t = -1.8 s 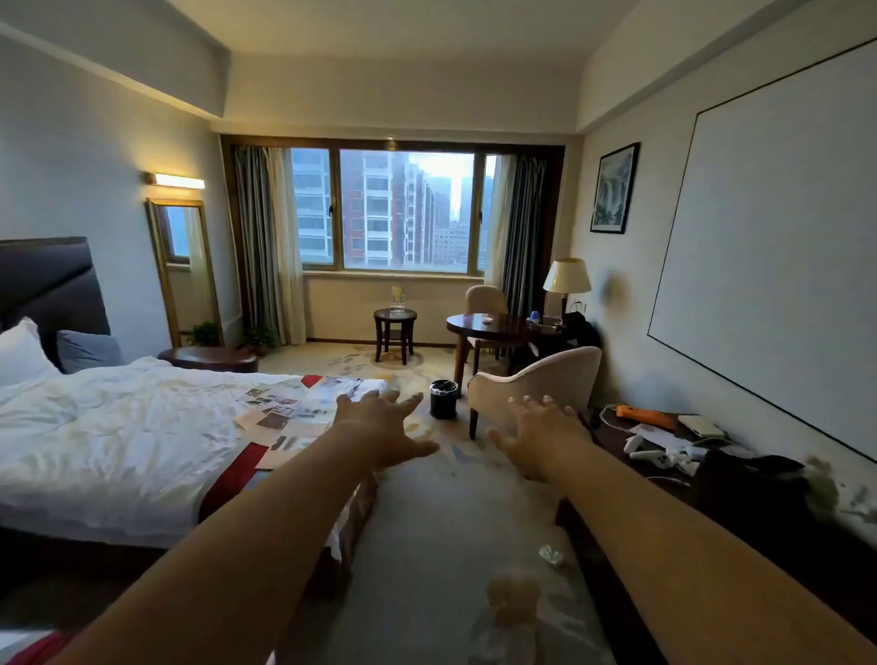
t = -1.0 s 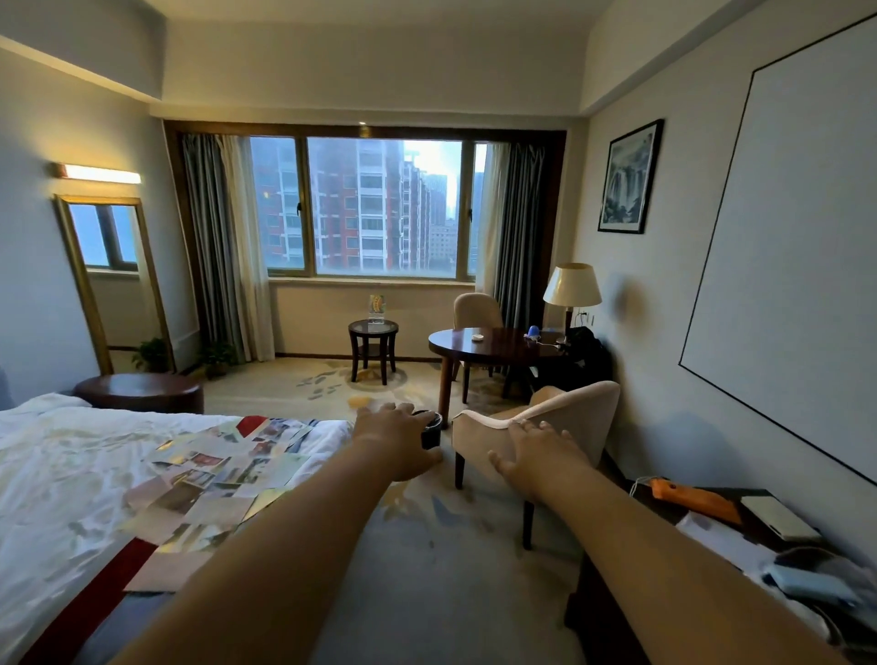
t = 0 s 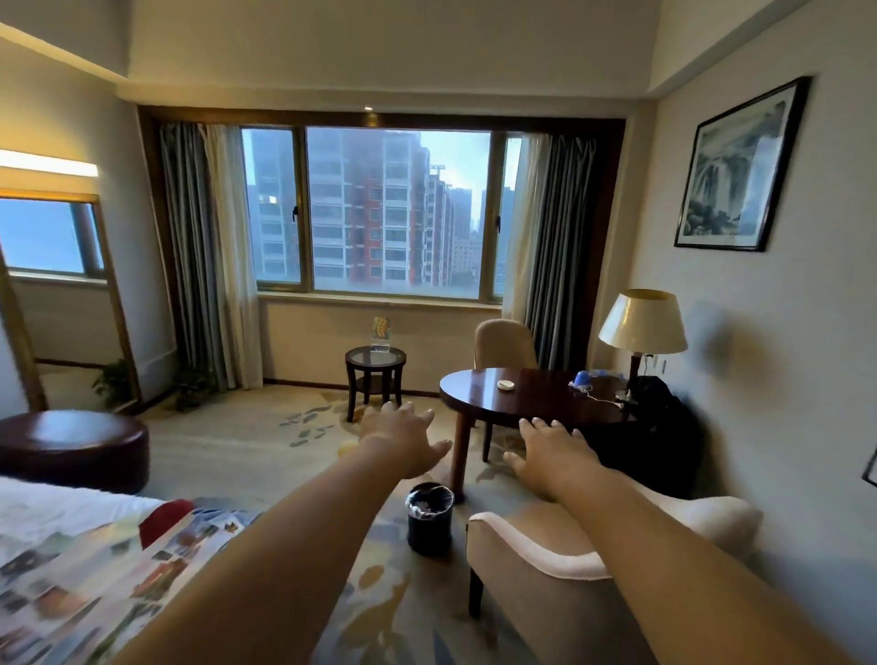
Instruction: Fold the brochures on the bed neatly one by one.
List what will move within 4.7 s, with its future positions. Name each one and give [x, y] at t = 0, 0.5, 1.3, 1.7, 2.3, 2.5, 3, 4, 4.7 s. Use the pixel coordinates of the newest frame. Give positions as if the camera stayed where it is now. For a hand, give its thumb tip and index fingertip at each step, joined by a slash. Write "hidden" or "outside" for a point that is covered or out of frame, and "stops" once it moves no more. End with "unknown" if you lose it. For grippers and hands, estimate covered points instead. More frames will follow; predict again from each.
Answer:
pink brochure with red gate cover: [116, 617] [116, 617] [116, 617] [116, 617] [116, 617] [116, 617] [116, 617] outside outside
left hand: [452, 441]/[431, 407] [326, 399]/[303, 383] [49, 437]/outside outside outside outside outside outside outside
right hand: [507, 448]/[523, 415] [358, 402]/[360, 378] [85, 435]/[73, 417] [13, 484]/outside [22, 636]/outside outside outside outside [118, 662]/[99, 661]

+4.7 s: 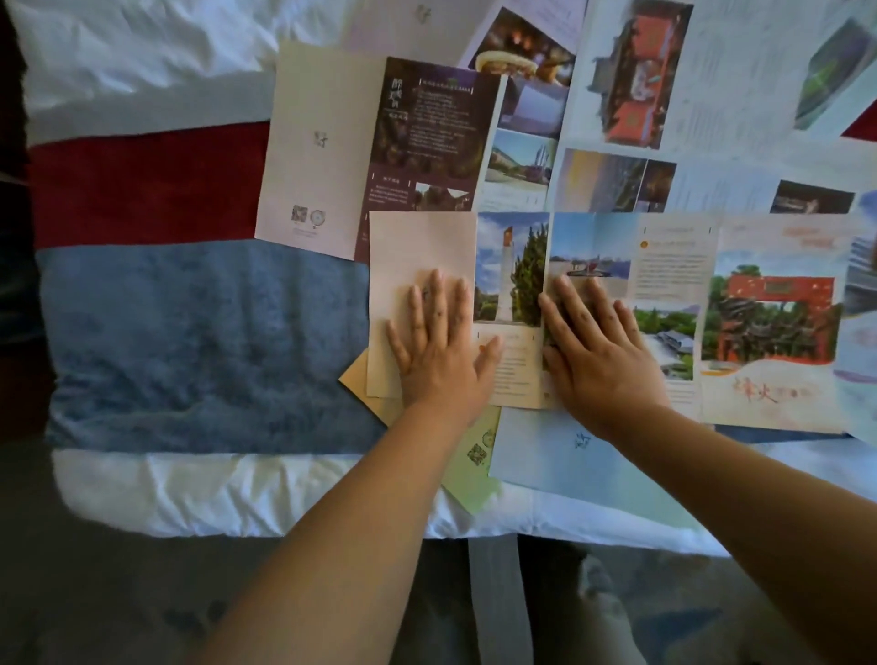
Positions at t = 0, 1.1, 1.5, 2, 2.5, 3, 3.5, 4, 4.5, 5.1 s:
pink brochure with red gate cover: [603, 313] [399, 350] [427, 348] [446, 349] [485, 350] [502, 345] [506, 345] [485, 342] [437, 270] [380, 277]
left hand: [495, 335]/[458, 280] [287, 382]/[228, 340] [323, 391]/[271, 340] [381, 389]/[330, 335] [457, 399]/[407, 331] [510, 383]/[464, 323] [515, 382]/[435, 324] [484, 386]/[420, 328] [441, 301]/[370, 248] [364, 313]/[341, 258]
right hand: [549, 347]/[551, 294] [370, 373]/[375, 315] [370, 384]/[374, 324] [485, 368]/[510, 306] [549, 380]/[557, 315] [554, 374]/[573, 318] [549, 379]/[572, 321] [525, 373]/[548, 315] [470, 279]/[493, 224] [384, 316]/[392, 254]

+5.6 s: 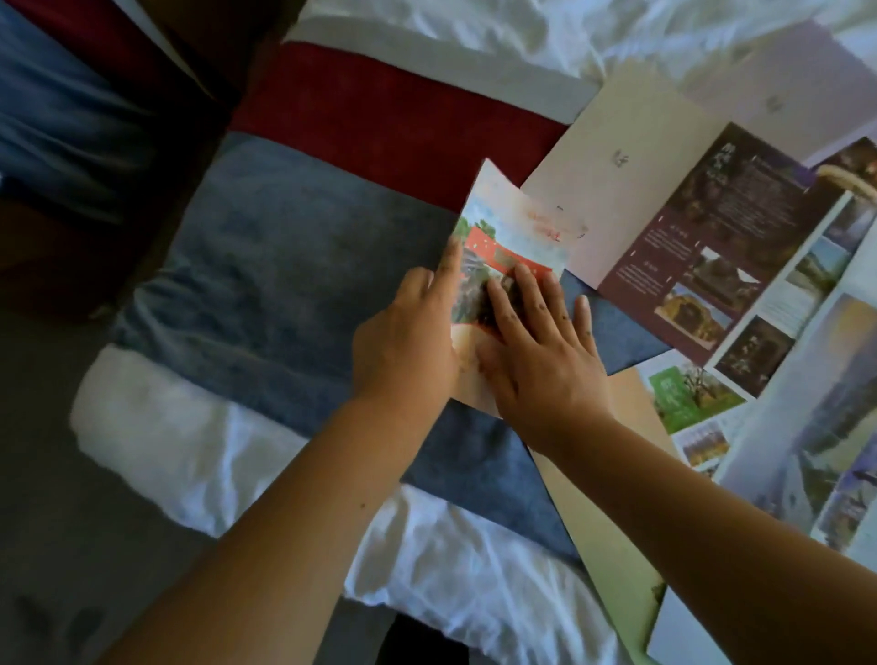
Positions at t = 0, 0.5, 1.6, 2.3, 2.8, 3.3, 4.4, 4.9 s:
pink brochure with red gate cover: [504, 288] [485, 283] [320, 267] [299, 269] stops
light blue brochure with horse statue cover: [815, 411] [815, 411] [815, 411] [815, 411] outside outside outside outside
left hand: [442, 318]/[447, 224] [500, 376]/[460, 300] [341, 344]/[317, 292] [604, 374]/[604, 312] [866, 584]/[813, 448] [809, 511]/[814, 386] [680, 387]/[658, 315] [591, 381]/[569, 304]
right hand: [483, 341]/[500, 275] [507, 337]/[501, 280] [324, 283]/[324, 227] [726, 348]/[752, 286] [865, 438]/outside outside/[871, 382] [767, 313]/[859, 306] [729, 424]/[760, 365]

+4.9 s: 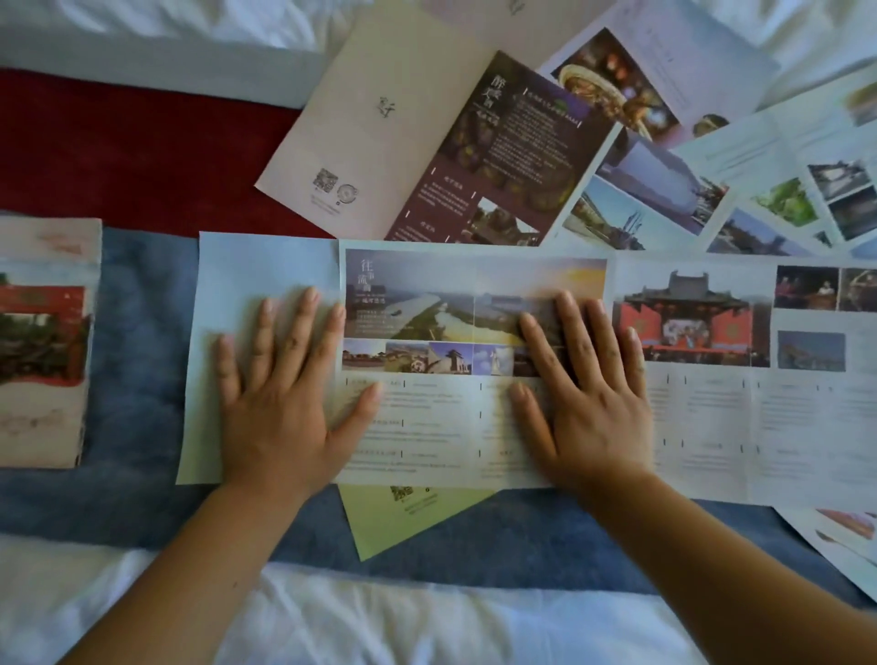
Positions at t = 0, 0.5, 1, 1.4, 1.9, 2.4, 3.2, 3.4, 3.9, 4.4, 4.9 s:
light blue brochure with horse statue cover: [610, 373] [605, 382] [598, 388] [593, 387] [645, 390] [734, 413] [756, 412] [711, 412] [453, 400] [455, 404] [493, 406]
left hand: [368, 382]/[330, 305] [408, 399]/[321, 297] [358, 385]/[276, 292] [398, 385]/[338, 291] [387, 389]/[351, 295] [555, 402]/[512, 289] [598, 389]/[562, 309] [560, 390]/[525, 313] [321, 395]/[272, 322] [345, 401]/[282, 314] [393, 404]/[349, 318]
right hand: [520, 384]/[538, 315] [521, 385]/[539, 315] [388, 387]/[410, 313] [393, 390]/[408, 317] [616, 376]/[651, 304] [583, 369]/[605, 302] [676, 381]/[737, 316] [639, 386]/[701, 318] [449, 396]/[480, 313] [456, 392]/[486, 312] [559, 408]/[595, 327]

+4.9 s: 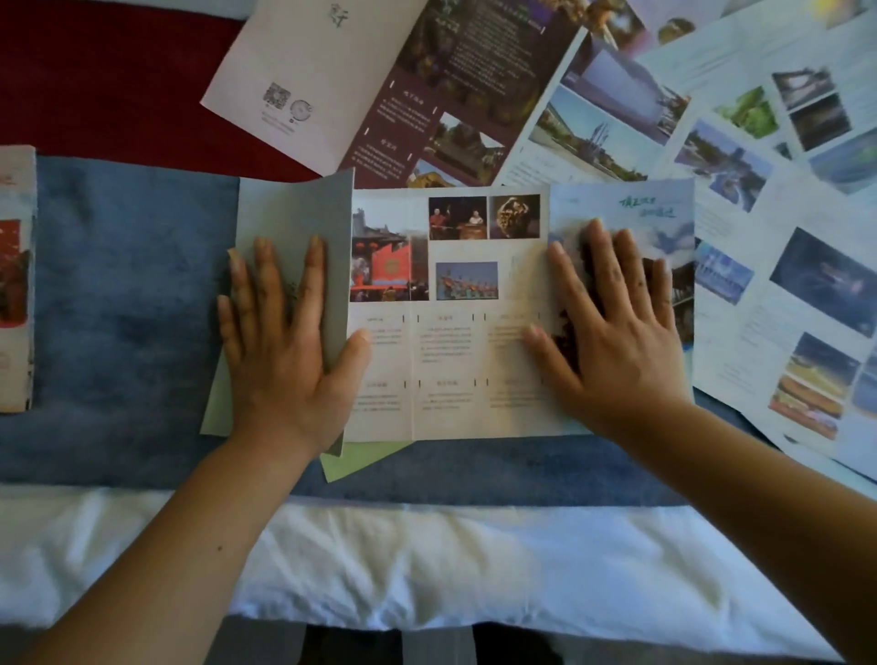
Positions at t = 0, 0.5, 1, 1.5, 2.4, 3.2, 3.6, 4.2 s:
light blue brochure with horse statue cover: [459, 313] [496, 311] [533, 313] [547, 317] [480, 302] [316, 310] [319, 309] [125, 234]
left hand: [360, 324]/[309, 238] [460, 342]/[416, 243] [525, 339]/[479, 242] [575, 330]/[518, 259] [433, 306]/[432, 252] [211, 356]/[152, 255] [361, 425]/[264, 337] [127, 393]/outside
right hand: [531, 325]/[565, 243] [546, 321]/[567, 247] [592, 328]/[624, 254] [612, 319]/[629, 254] [466, 316]/[472, 243] [282, 356]/[274, 279] [283, 349]/[278, 281] [103, 320]/[60, 243]

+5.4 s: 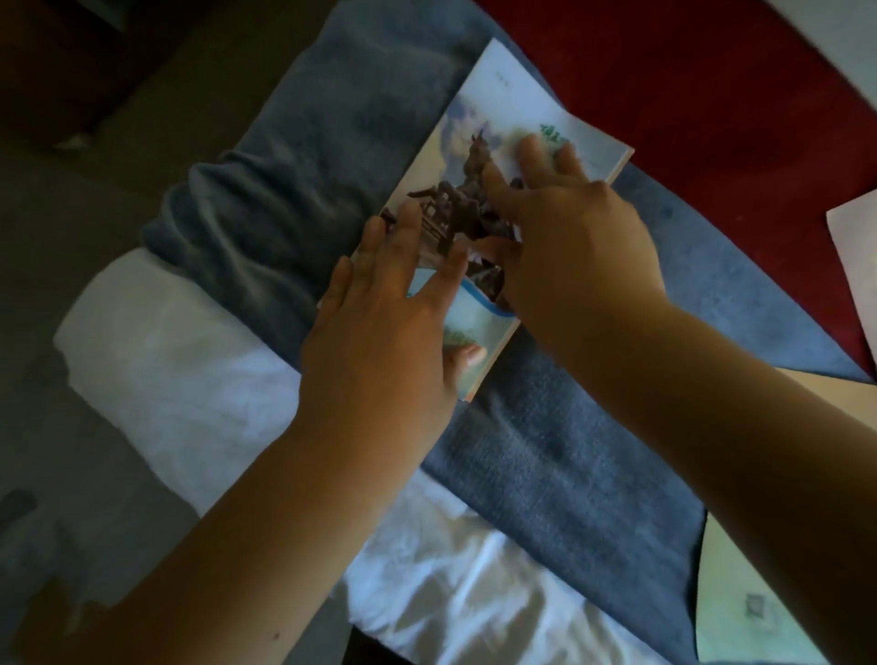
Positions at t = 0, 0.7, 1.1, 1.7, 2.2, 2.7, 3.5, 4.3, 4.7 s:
light blue brochure with horse statue cover: [473, 219] [446, 204] [382, 178] stops
beige and maroon brochure: [858, 261] [858, 261] [858, 261] outside [851, 560] [829, 543] [829, 530] [838, 538] [831, 527]
left hand: [475, 342]/[464, 223] [472, 318]/[477, 203] [782, 452]/[826, 361] outside outside [806, 515]/[821, 428] [806, 525]/[791, 375] [861, 614]/outside outside
right hand: [501, 235]/[483, 135] [488, 238]/[478, 165] outside outside outside outside [849, 538]/outside outside outside

